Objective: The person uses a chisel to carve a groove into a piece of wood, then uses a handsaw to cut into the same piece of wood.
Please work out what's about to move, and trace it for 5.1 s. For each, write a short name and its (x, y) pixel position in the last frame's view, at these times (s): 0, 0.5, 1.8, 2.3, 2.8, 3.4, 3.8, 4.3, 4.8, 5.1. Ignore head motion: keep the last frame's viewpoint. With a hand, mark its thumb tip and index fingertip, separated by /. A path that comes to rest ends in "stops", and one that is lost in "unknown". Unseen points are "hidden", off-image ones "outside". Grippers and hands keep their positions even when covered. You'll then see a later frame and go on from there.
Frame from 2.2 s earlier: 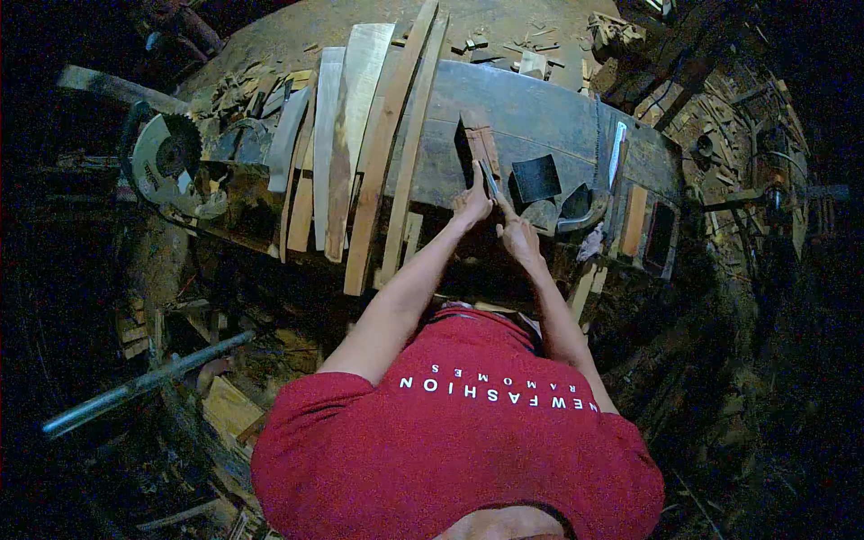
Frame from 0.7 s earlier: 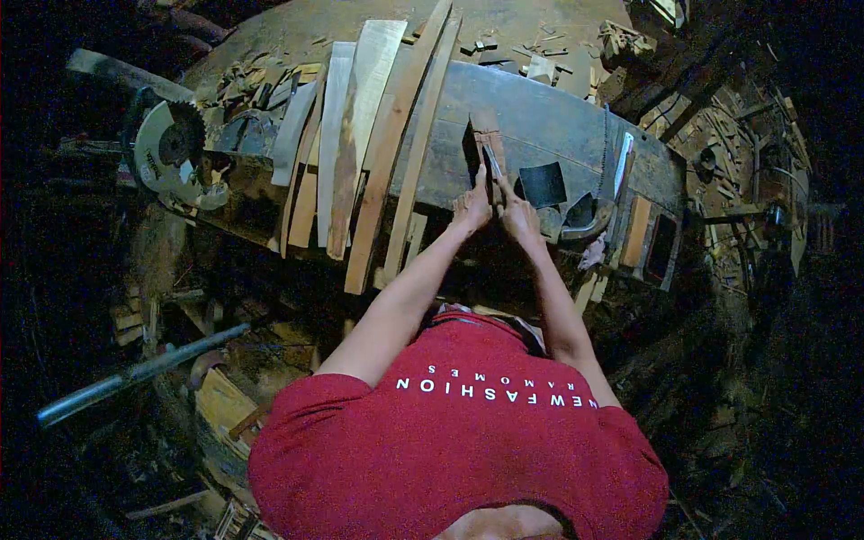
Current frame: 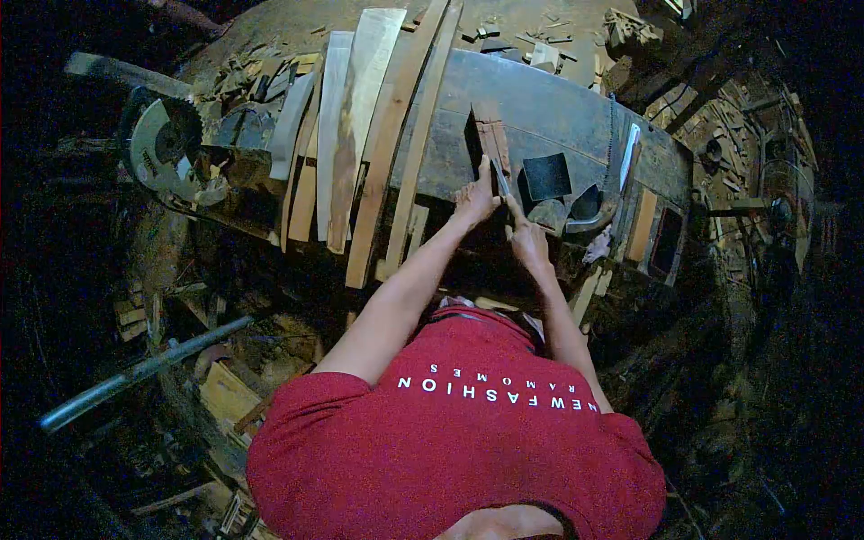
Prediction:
steel chisel with wooden handle: (505, 189) (506, 192) (509, 196) (504, 187) (506, 182) (503, 175) (503, 177) (501, 163) (500, 160) (512, 198)
right hand: (510, 227)/(512, 193) (510, 229)/(512, 194) (510, 232)/(513, 197) (510, 221)/(509, 188) (511, 218)/(512, 183) (505, 207)/(510, 176) (508, 206)/(508, 176) (502, 191)/(504, 159) (502, 188)/(504, 158) (515, 234)/(517, 200)

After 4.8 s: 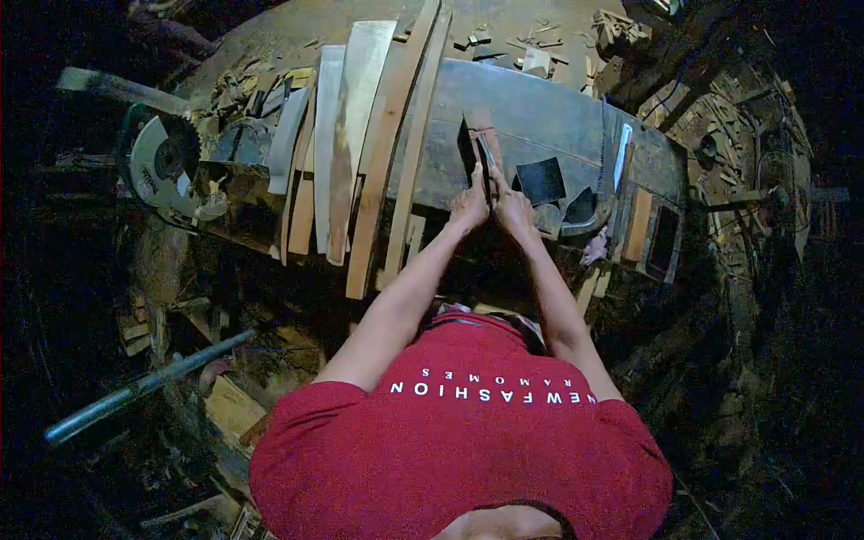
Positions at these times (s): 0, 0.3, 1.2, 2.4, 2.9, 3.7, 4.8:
steel chisel with wooden handle: (493, 167) (506, 204) (504, 200) (496, 182) (496, 180) (507, 200) (503, 189)
right hand: (496, 194)/(496, 165) (510, 240)/(511, 206) (508, 226)/(505, 193) (501, 215)/(500, 184) (500, 211)/(500, 177) (507, 234)/(513, 200) (505, 219)/(506, 188)

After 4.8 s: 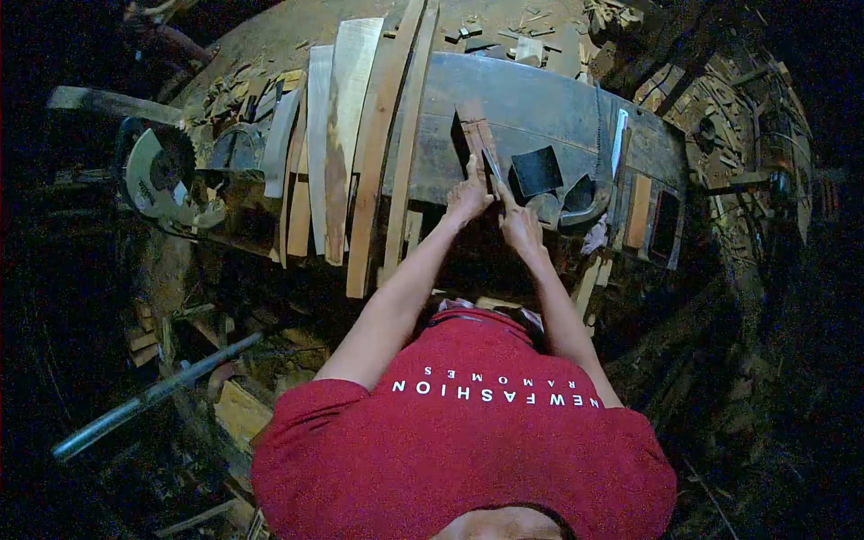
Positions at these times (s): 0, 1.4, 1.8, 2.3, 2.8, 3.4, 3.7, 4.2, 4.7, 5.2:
steel chisel with wooden handle: (498, 181) (492, 165) (493, 167) (505, 195) (505, 198) (494, 171) (498, 184) (495, 175) (494, 172) (508, 194)
right hand: (502, 211)/(501, 180) (497, 193)/(496, 165) (498, 196)/(497, 169) (508, 230)/(511, 194) (510, 229)/(509, 196) (499, 202)/(497, 168) (505, 220)/(503, 187) (501, 210)/(500, 178) (497, 204)/(498, 174) (508, 224)/(514, 193)

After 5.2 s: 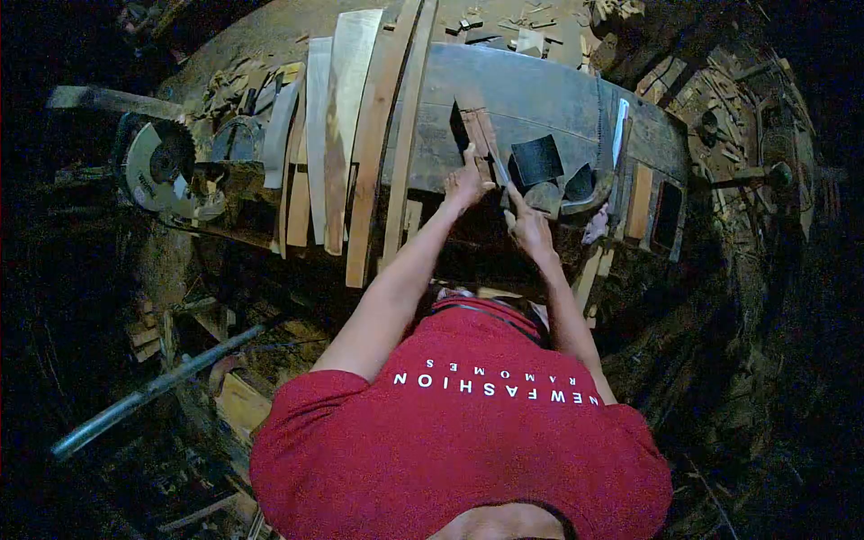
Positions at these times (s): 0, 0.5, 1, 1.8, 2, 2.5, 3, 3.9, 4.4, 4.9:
steel chisel with wooden handle: (508, 182) (499, 185) (494, 181) (499, 189) (502, 189) (494, 172) (491, 166) (486, 151) (485, 151) (493, 171)
right hand: (508, 212)/(513, 181) (505, 224)/(504, 188) (500, 218)/(501, 182) (500, 223)/(504, 190) (504, 225)/(507, 191) (503, 210)/(498, 176) (500, 201)/(494, 167) (487, 180)/(489, 151) (491, 178)/(489, 150) (498, 207)/(499, 172)

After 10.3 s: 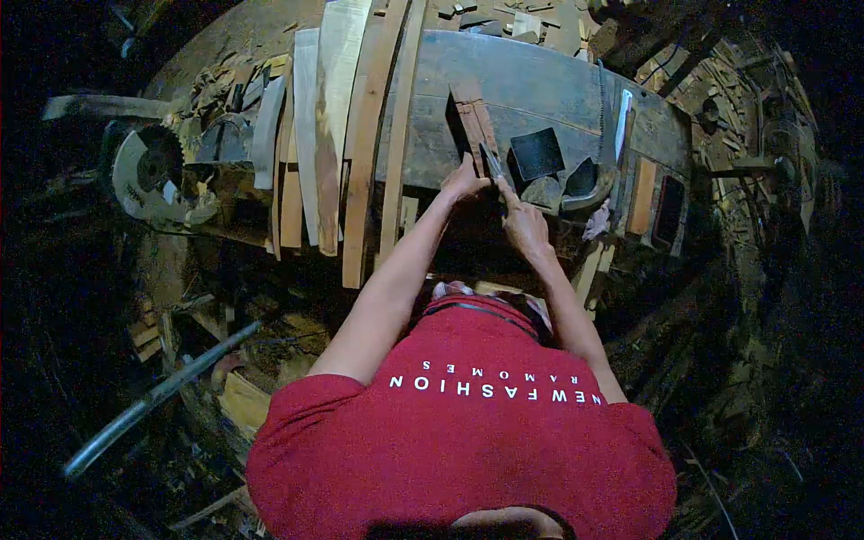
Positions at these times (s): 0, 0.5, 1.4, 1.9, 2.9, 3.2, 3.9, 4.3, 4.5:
steel chisel with wooden handle: (497, 174) (486, 154) (497, 169) (492, 159) (485, 143) (492, 160) (484, 145) (481, 137) (490, 159)
right hand: (512, 212)/(504, 177) (501, 187)/(493, 158) (508, 203)/(499, 170) (503, 192)/(496, 160) (493, 173)/(488, 142) (502, 195)/(497, 162) (491, 177)/(488, 143) (486, 168)/(484, 140) (498, 189)/(495, 160)

